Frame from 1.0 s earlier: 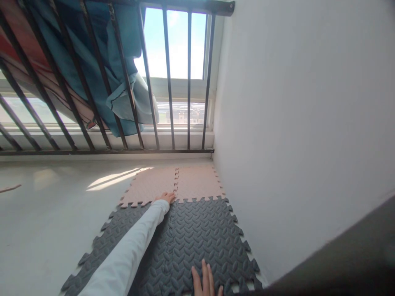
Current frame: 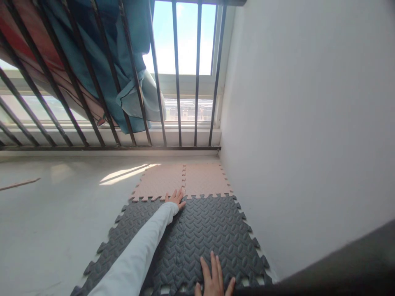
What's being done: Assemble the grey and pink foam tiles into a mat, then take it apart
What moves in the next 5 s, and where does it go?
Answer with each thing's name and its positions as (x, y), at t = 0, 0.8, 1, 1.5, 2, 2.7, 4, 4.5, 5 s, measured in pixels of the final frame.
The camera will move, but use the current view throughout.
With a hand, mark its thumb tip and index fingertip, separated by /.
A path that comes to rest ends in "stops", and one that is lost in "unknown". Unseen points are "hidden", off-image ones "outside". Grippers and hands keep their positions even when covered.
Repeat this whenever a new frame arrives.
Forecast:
left hand: (185, 202)/(183, 193) (162, 203)/(159, 197) (160, 203)/(158, 198) (151, 203)/(149, 197) (144, 204)/(139, 198) unknown
right hand: (205, 282)/(200, 258) (207, 285)/(202, 257) (206, 283)/(202, 257) (206, 285)/(202, 258) (205, 286)/(201, 259) (208, 283)/(203, 259) (183, 177)/(182, 179) (183, 181)/(184, 181) (179, 180)/(183, 173)

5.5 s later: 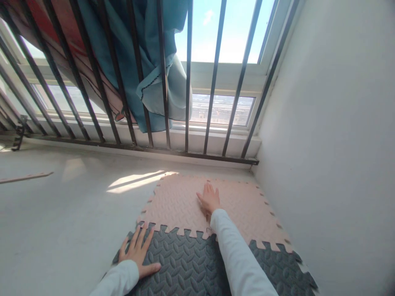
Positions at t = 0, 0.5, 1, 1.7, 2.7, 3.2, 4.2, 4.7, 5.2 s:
grey foam tile: (168, 268) (168, 268) (168, 268) (168, 268) (168, 268) (168, 268) (168, 268) (168, 268) (147, 268)
right hand: (198, 192)/(205, 184) (200, 188)/(206, 182) (206, 226)/(207, 213) (207, 230)/(207, 220) unknown

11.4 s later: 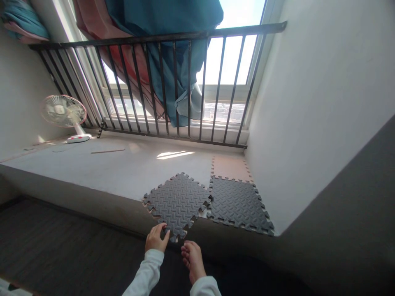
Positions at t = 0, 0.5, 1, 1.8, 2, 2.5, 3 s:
grey foam tile: (177, 204) (178, 203) (177, 204) (176, 203) (176, 203) (175, 202) (172, 197)
left hand: (166, 229)/(166, 225) (168, 229)/(168, 228) (167, 228)/(166, 229) (167, 229)/(166, 230) (167, 229)/(165, 231) (166, 232)/(169, 217) (159, 220)/(163, 211)

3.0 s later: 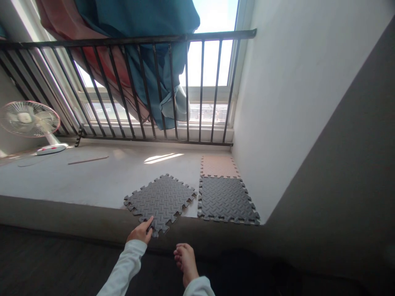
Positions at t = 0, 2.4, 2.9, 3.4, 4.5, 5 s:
grey foam tile: (161, 201) (159, 184) (159, 184) hidden hidden hidden
pink foam tile: (218, 166) (225, 156) (168, 162) (145, 200) stops
left hand: (149, 227)/(153, 217) (210, 148)/(209, 148) (140, 171)/(139, 171) (115, 202)/(108, 202) (147, 225)/(149, 226) (147, 226)/(149, 224)
right hand: (176, 249)/(177, 246) (202, 216)/(215, 208) (215, 213)/(217, 206) (220, 220)/(220, 215) stops

